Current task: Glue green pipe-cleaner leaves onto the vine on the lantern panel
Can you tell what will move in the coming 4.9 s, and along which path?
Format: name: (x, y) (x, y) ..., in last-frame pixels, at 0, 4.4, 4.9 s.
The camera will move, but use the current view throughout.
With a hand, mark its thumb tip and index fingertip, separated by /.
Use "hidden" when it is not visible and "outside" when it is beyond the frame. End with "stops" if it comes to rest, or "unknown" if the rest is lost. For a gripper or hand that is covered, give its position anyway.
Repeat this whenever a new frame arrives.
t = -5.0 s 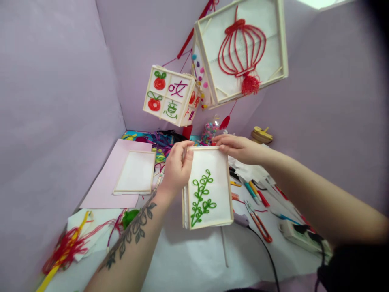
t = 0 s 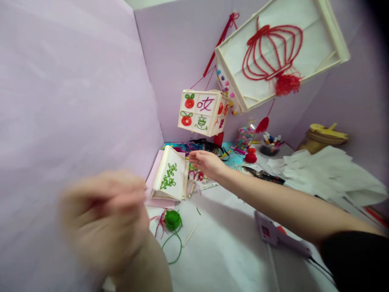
left hand: (175, 172)/(156, 175) (172, 218)/(170, 209) (184, 222)/(180, 208)
right hand: (192, 152)/(189, 154) (297, 283)/(289, 282) (292, 279)/(280, 274)

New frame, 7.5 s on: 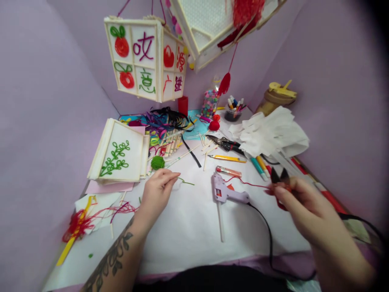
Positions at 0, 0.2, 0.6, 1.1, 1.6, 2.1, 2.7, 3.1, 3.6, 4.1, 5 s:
wood-framed lantern panel with green vine: (119, 152) (119, 152) (119, 152) (119, 152) (119, 152) (119, 152) (119, 152) (122, 154) (113, 148) (180, 194) (186, 177)
orange-handled thread snips: (281, 187) (228, 203) (193, 212) (192, 207) (262, 184) (271, 194) stops
short piece of green yarn: hidden hidden hidden hidden (190, 200) (208, 200) (213, 203) (212, 202) (211, 199) (230, 187) (227, 185)
left hand: (175, 177)/(181, 175) (175, 179)/(179, 177) (176, 185)/(175, 185) (178, 189)/(176, 190) (183, 192)/(190, 190) (198, 193)/(204, 195) (103, 193)/(68, 177) (104, 173)/(74, 152) (81, 167)/(69, 149) (154, 207)/(131, 196) (172, 226)/(161, 221)
right hand: (271, 188)/(275, 194) (227, 198)/(224, 199) (192, 198)/(182, 210) (188, 190)/(185, 205) (257, 185)/(256, 181) (220, 205)/(213, 190) (217, 208)/(218, 216) (218, 207)/(218, 216) (219, 203)/(218, 212) (232, 182)/(229, 192) (227, 184)/(223, 188)

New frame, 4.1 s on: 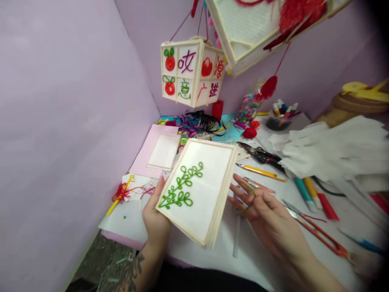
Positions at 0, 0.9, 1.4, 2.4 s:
wood-framed lantern panel with green vine: (198, 191) (205, 176) (206, 178) (214, 183)
short piece of green yarn: (251, 199) (248, 196) (245, 203) (241, 195)
left hand: (174, 194)/(158, 180) (185, 215)/(177, 206) (207, 203)/(206, 205) (220, 212)/(216, 190)
right hand: (253, 194)/(249, 203) (247, 195)/(244, 198) (244, 204)/(242, 207) (237, 204)/(234, 205)

